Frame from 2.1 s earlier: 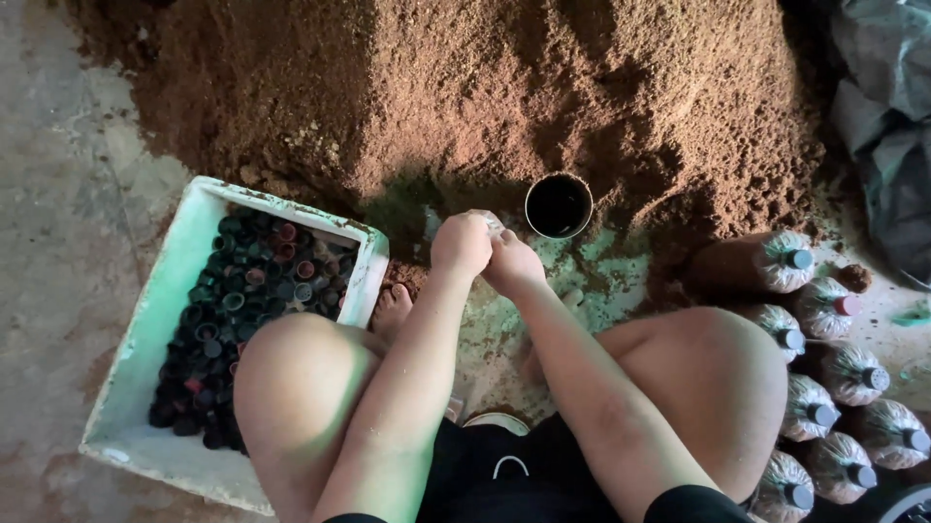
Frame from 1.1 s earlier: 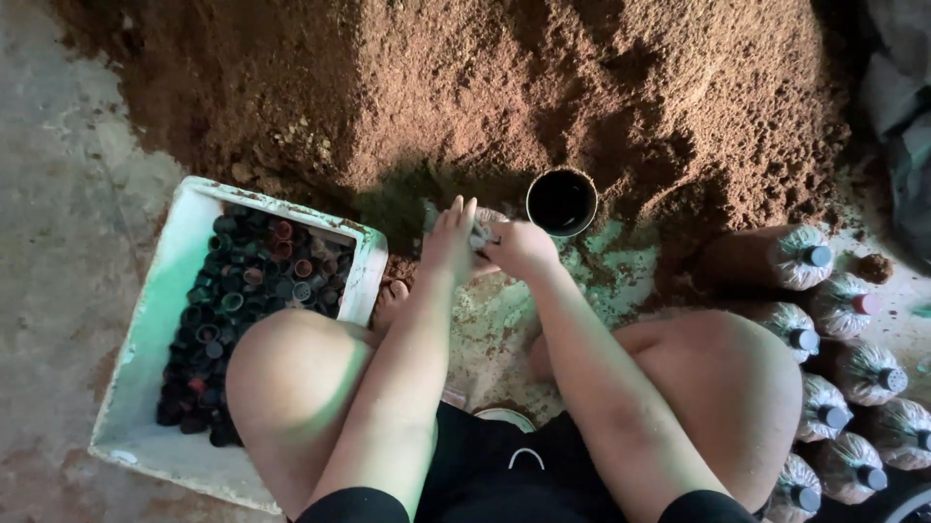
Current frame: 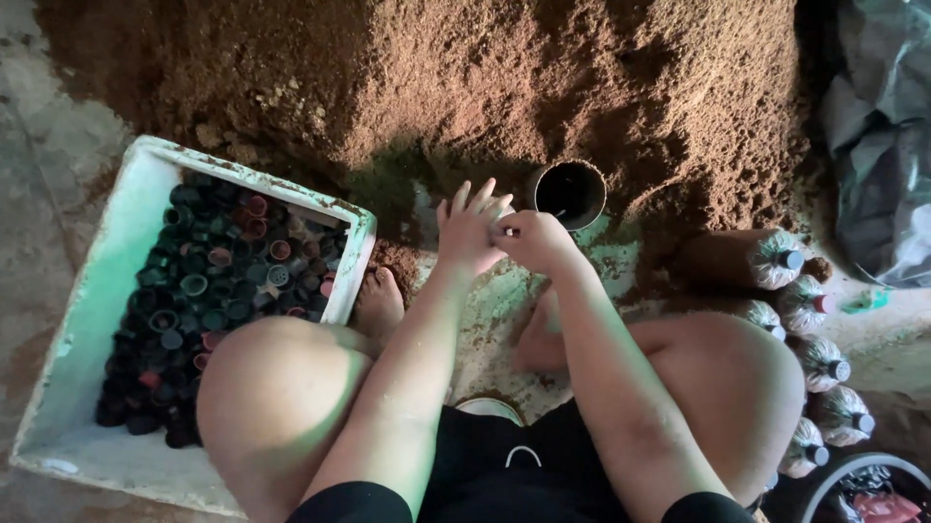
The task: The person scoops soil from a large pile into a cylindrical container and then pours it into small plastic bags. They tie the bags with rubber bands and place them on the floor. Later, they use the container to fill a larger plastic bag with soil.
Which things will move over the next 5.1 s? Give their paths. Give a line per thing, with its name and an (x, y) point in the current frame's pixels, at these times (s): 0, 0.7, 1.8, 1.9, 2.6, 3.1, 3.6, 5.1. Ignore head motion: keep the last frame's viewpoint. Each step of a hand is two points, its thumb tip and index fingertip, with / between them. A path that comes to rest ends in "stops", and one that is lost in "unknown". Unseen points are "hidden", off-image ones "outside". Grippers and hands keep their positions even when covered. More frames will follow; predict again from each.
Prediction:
left hand: (500, 240)/(510, 201) (502, 241)/(508, 210) (508, 246)/(500, 203) (509, 247)/(500, 206) (504, 238)/(497, 215) (496, 241)/(493, 211) (501, 249)/(496, 220) (495, 246)/(492, 221)
right hand: (494, 245)/(495, 238) (498, 234)/(502, 214) (498, 241)/(502, 218) (493, 241)/(501, 217) (500, 224)/(502, 224) (493, 237)/(511, 228) (493, 218)/(502, 229) (498, 251)/(509, 237)

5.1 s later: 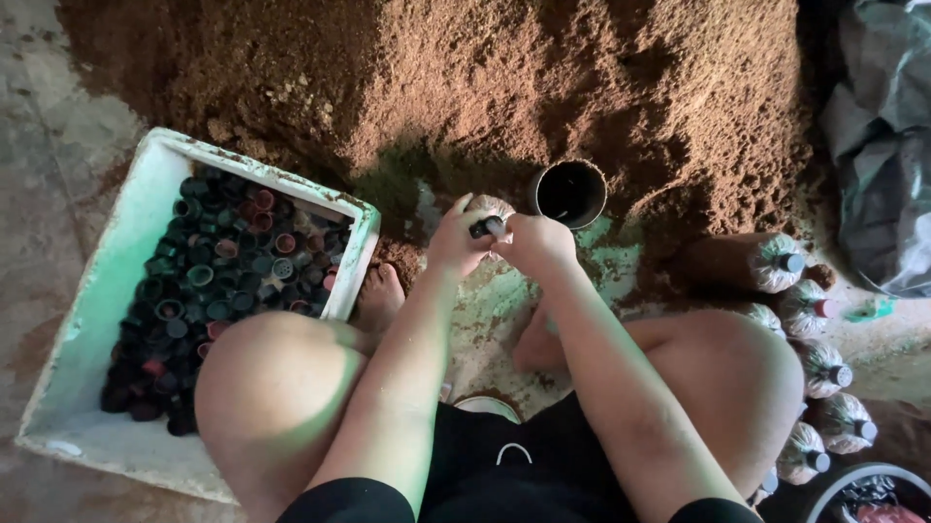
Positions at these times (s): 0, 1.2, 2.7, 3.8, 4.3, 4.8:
left hand: (496, 242)/(493, 217) (500, 243)/(490, 213) (485, 245)/(481, 214) (471, 237)/(483, 225) (489, 236)/(494, 208) (471, 213)/(482, 207)
right hand: (499, 247)/(510, 233) (511, 213)/(505, 220) (495, 240)/(494, 222) (497, 235)/(498, 222) (489, 233)/(496, 218) (483, 237)/(494, 221)

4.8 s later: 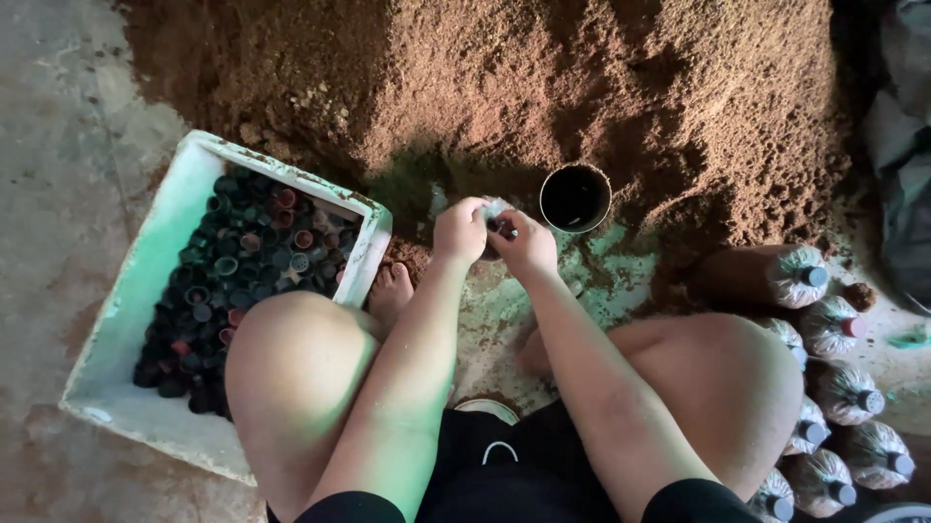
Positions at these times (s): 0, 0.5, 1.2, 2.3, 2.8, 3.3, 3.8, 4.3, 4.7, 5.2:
soil-filled plastic bag with red cap: (496, 222) (498, 226) (498, 227) (495, 232) (500, 237) (499, 236) (496, 242) (487, 241) (487, 241) (497, 241)
left hand: (476, 214)/(488, 209) (486, 211)/(479, 205) (505, 232)/(500, 207) (510, 255)/(507, 226) (512, 256)/(505, 228) (504, 250)/(496, 223) (502, 240)/(478, 212) (504, 232)/(479, 210) (498, 231)/(467, 217) (486, 258)/(496, 245)
right hand: (487, 238)/(499, 223) (491, 244)/(494, 218) (503, 243)/(500, 214) (503, 224)/(503, 195) (501, 228)/(517, 208) (488, 236)/(509, 210) (488, 236)/(507, 214) (490, 227)/(507, 212) (492, 227)/(505, 213) (487, 263)/(514, 220)

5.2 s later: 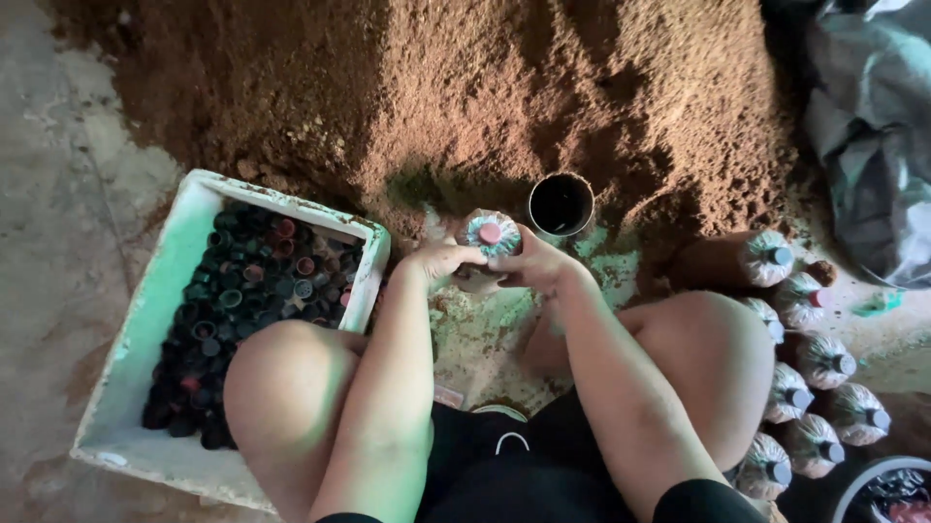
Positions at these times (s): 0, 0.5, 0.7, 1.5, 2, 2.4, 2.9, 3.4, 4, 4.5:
soil-filled plastic bag with red cap: (489, 241) (591, 208) (670, 181) (662, 296) (642, 308) (642, 309) (664, 305) (670, 303) (663, 274) (663, 274)
left hand: (481, 258)/(488, 246) (602, 297)/(596, 224) (775, 262)/(703, 192) (709, 282)/(683, 287) (651, 294)/(641, 285) (681, 264)/(666, 285) (711, 265)/(692, 276) (742, 268)/(703, 277) (679, 307)/(665, 292) (675, 254)/(670, 256)
right hand: (482, 263)/(501, 221) (628, 284)/(636, 203) (711, 255)/(730, 185) (698, 324)/(711, 279) (685, 325)/(726, 300) (677, 326)/(719, 308) (691, 319)/(733, 306) (680, 320)/(721, 308) (681, 321)/(725, 309) (668, 271)/(684, 244)

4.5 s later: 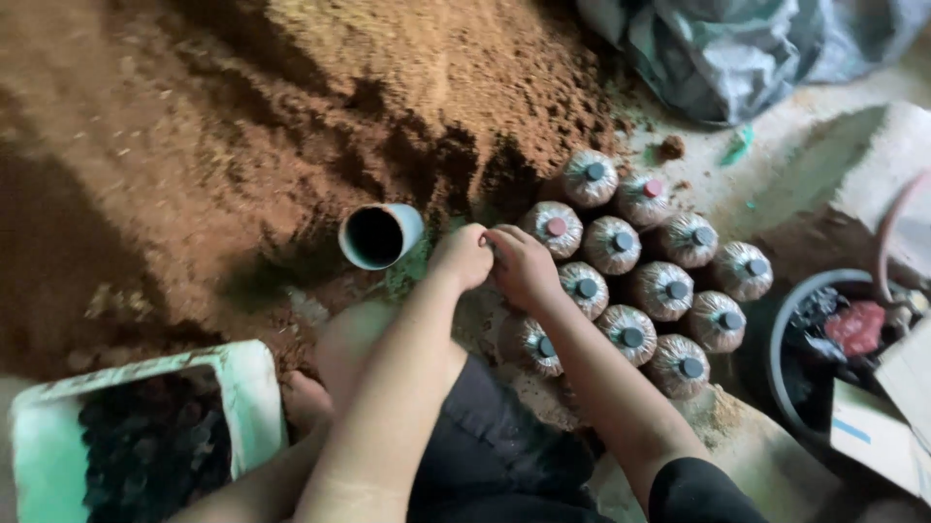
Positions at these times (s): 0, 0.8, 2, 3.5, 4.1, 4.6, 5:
rubber-banded bundle of clear plastic bags: (410, 430) (410, 430) (410, 430) (364, 405) (379, 362) (308, 327) (206, 342)
left hand: (483, 246)/(490, 244) (205, 322)/(219, 310) (340, 375)/(343, 372) (350, 366)/(354, 352) (350, 356)/(345, 355) (289, 329)/(291, 332) (194, 325)/(197, 317)
right hand: (487, 264)/(484, 233) (211, 347)/(193, 325) (354, 384)/(352, 375) (351, 295)/(377, 302) (362, 345)/(372, 339) (307, 326)/(321, 316) (200, 297)/(213, 282)

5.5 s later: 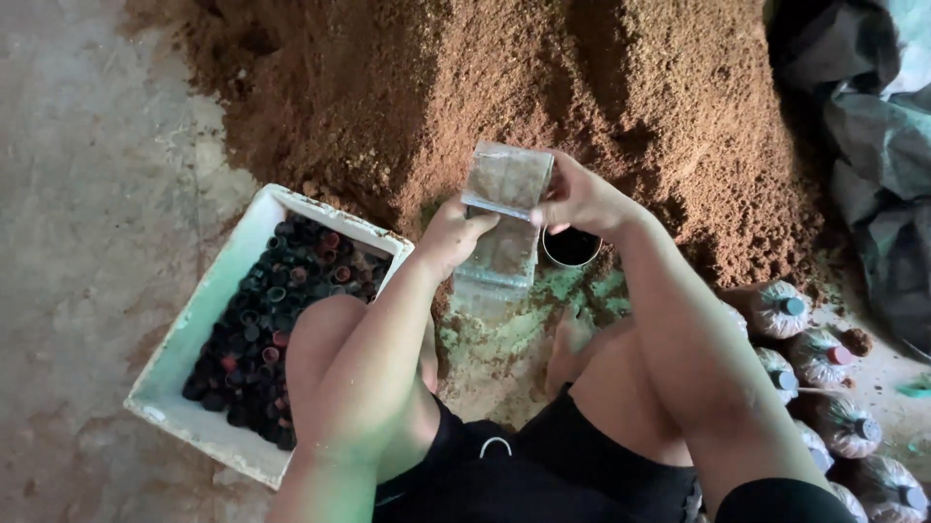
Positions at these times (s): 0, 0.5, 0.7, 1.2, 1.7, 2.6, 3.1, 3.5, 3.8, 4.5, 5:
rubber-banded bundle of clear plastic bags: (500, 240) (501, 247) (506, 236) (530, 192) (528, 198) (501, 224) (511, 221) (513, 235) (505, 242) (494, 197) (483, 191)
single clear plastic bag: hidden hidden hidden hidden (537, 123) (526, 152) (538, 164) (573, 153) (619, 158) (556, 251) hidden
left hand: (500, 223)/(497, 210) (502, 224)/(499, 214) (511, 224)/(504, 217) (542, 202)/(544, 201) (533, 216)/(546, 201) (486, 243)/(502, 233) (501, 237)/(512, 226) (504, 244)/(512, 236) (495, 259)/(514, 252) (504, 206)/(512, 194) (484, 168)/(491, 194)
right hand: (525, 211)/(532, 160) (516, 231)/(513, 146) (525, 168)/(531, 169) (576, 135)/(564, 150) (603, 138)/(564, 133) (567, 114)/(559, 129) (552, 128)/(560, 130) (625, 112)/(630, 114) (667, 123)/(671, 122) (515, 184)/(514, 195) (510, 210)/(517, 213)

